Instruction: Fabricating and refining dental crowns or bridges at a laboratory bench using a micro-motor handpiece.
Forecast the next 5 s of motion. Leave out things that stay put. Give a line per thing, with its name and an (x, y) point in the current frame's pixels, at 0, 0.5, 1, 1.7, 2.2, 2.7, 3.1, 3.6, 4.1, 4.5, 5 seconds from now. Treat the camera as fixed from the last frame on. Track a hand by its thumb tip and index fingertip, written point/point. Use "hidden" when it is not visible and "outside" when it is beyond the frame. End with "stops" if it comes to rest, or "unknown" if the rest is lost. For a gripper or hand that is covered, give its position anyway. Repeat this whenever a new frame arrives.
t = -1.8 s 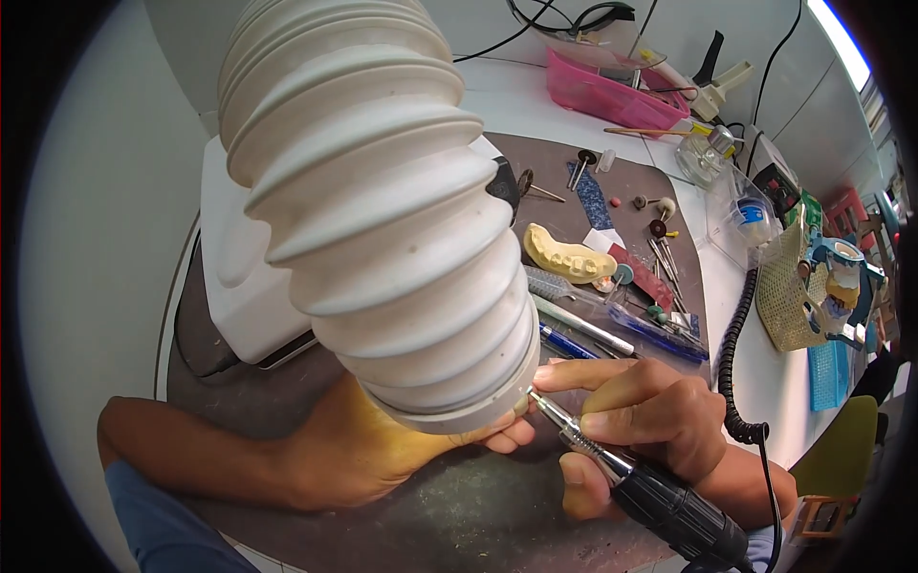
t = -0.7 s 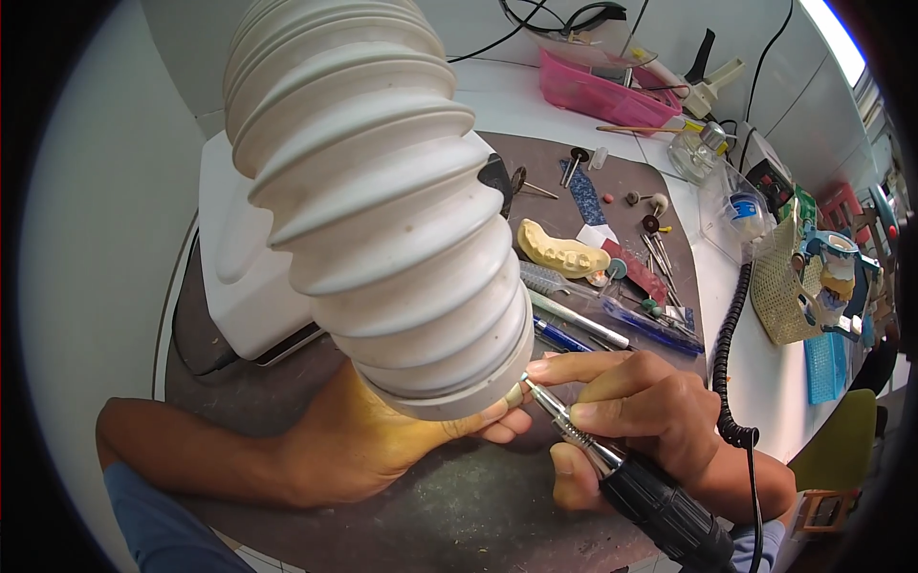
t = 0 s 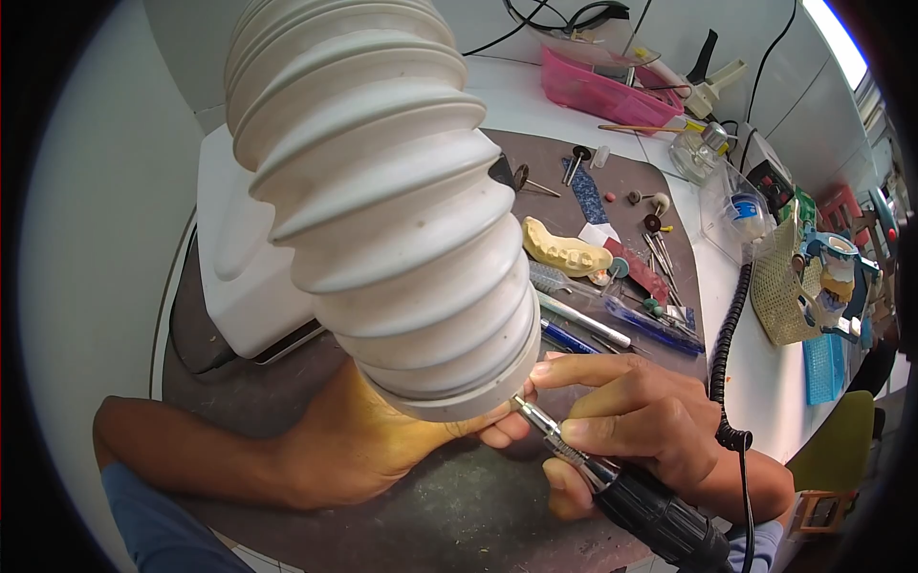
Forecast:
black and silver micro-motor handpiece: (630, 496) (636, 485) (632, 488) (629, 495) (635, 484) (634, 486) (634, 488) (642, 478) (637, 487) stops
left hand: (502, 400)/(515, 384) (501, 404)/(508, 385) (497, 403)/(509, 384) (503, 406)/(510, 386) (503, 402)/(507, 390) (501, 402)/(512, 385) (503, 402)/(513, 380) (508, 405)/(513, 374) (507, 413)/(525, 372) (515, 417)/(523, 377) (515, 418)/(518, 383)
right hand: (536, 459)/(571, 427) (540, 457)/(579, 408) (537, 454)/(571, 423) (532, 465)/(568, 435) (541, 460)/(588, 409) (539, 455)/(584, 415) (538, 462)/(581, 413) (540, 444)/(588, 401) (540, 451)/(582, 417) (538, 456)/(573, 422) (539, 454)/(575, 420)

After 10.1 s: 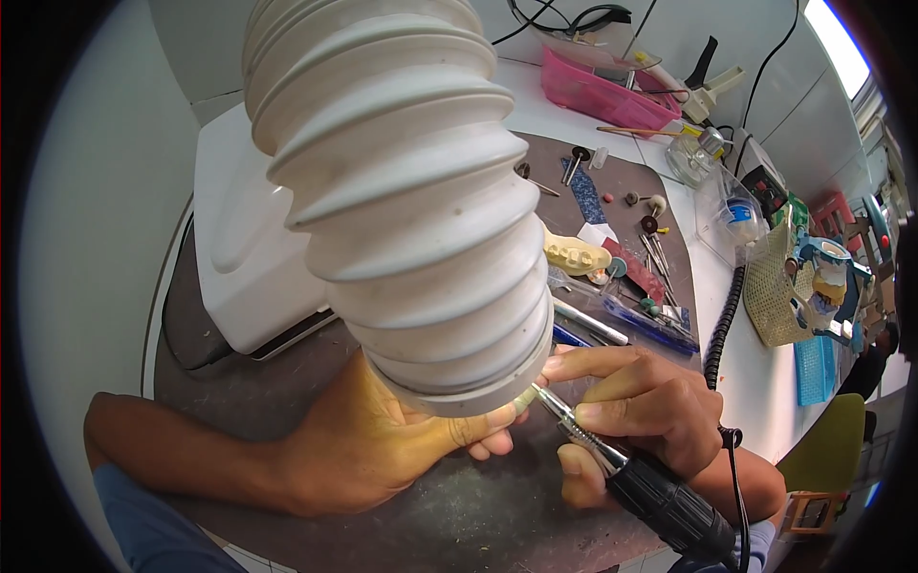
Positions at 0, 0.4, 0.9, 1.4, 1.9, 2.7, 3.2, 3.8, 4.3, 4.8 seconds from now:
black and silver micro-motor handpiece: (641, 481) (641, 482) (646, 485) (648, 488) (647, 483) (646, 482) (647, 482) (649, 481) (677, 465) (646, 451)
right hand: (546, 447)/(581, 412) (543, 449)/(582, 417) (547, 458)/(584, 423) (549, 459)/(584, 420) (548, 457)/(587, 417) (548, 459)/(579, 421) (550, 455)/(588, 418) (552, 457)/(591, 417) (591, 440)/(635, 376) (535, 420)/(560, 378)

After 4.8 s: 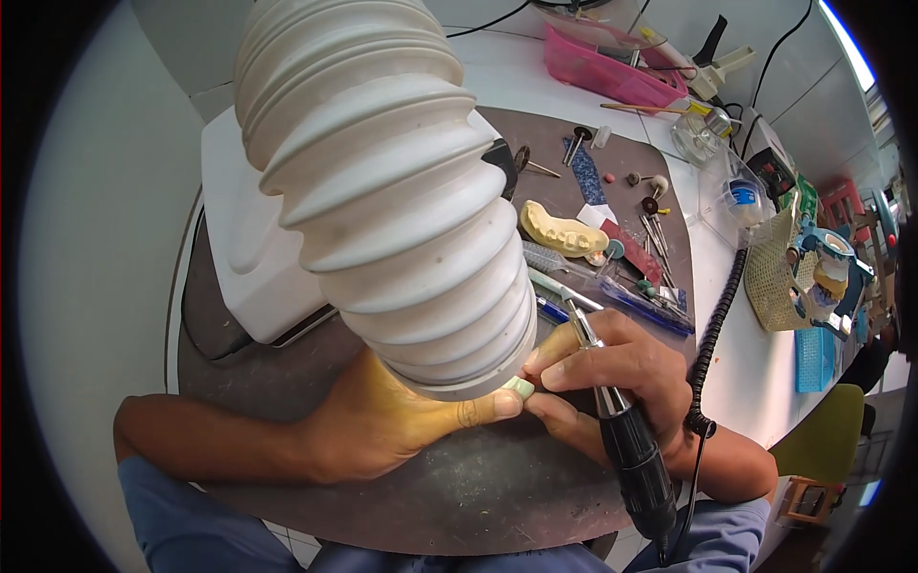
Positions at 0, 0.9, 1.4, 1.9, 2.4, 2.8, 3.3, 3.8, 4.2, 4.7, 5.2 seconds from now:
black and silver micro-motor handpiece: (627, 433) (679, 431) (641, 447) (629, 458) (626, 463) (623, 465) (625, 454) (624, 457) (624, 467) stops
left hand: (515, 401)/(517, 361) (497, 408)/(506, 384) (462, 420)/(469, 400) (442, 437)/(453, 419) (466, 422)/(481, 406) (471, 415)/(487, 399) (443, 436)/(457, 419) stops
right hand: (530, 397)/(550, 363) (571, 415)/(582, 342) (544, 451)/(582, 383) (531, 438)/(568, 407) (525, 438)/(562, 407) (524, 441)/(555, 409) (528, 434)/(560, 399) (526, 440)/(557, 405) (527, 448)/(557, 412) stops

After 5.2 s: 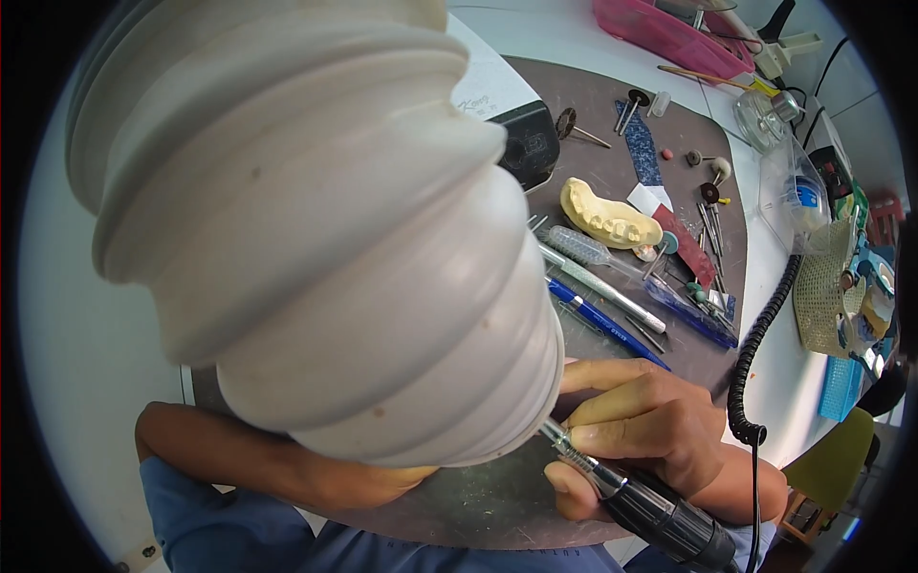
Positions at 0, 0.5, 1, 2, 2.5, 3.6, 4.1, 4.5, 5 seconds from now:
black and silver micro-motor handpiece: (637, 501) (639, 493) (639, 496) (636, 494) (638, 498) (644, 488) (646, 489) (644, 483) (647, 481)
left hand: (496, 422)/(515, 392) (501, 418)/(519, 394) (508, 415)/(521, 392) (511, 412)/(525, 396) (506, 415)/(517, 395) (454, 426)/(490, 409) (488, 415)/(502, 394) (478, 411)/(493, 390) (472, 410)/(491, 388)
right hand: (537, 461)/(579, 428) (541, 452)/(584, 419) (540, 457)/(582, 424) (538, 458)/(578, 423) (538, 459)/(577, 429) (544, 453)/(582, 421) (547, 452)/(584, 419) (546, 451)/(585, 413) (546, 448)/(590, 408)

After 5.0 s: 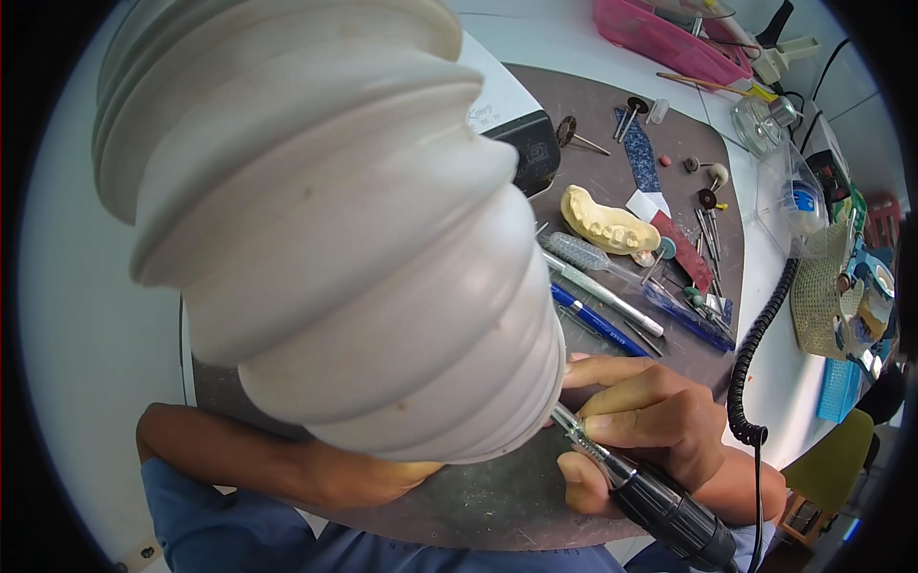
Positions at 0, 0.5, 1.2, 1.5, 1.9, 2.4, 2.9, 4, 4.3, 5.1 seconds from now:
black and silver micro-motor handpiece: (645, 493) (657, 500) (643, 509) stops
left hand: (471, 419)/(490, 397) (488, 436)/(521, 401) (470, 441)/(492, 408) (460, 439)/(485, 411) (461, 433)/(482, 422) (464, 431)/(482, 430) (495, 433)/(517, 428) (464, 436)/(480, 431) (463, 435)/(477, 431) (467, 439)/(483, 438)
right hand: (546, 460)/(590, 421) (553, 466)/(605, 428) (548, 479)/(593, 432) (540, 483)/(585, 438) (542, 484)/(584, 433) (541, 482)/(585, 434) (537, 484)/(580, 440) (542, 476)/(582, 430) (541, 479)/(581, 437) (537, 483)/(580, 435)

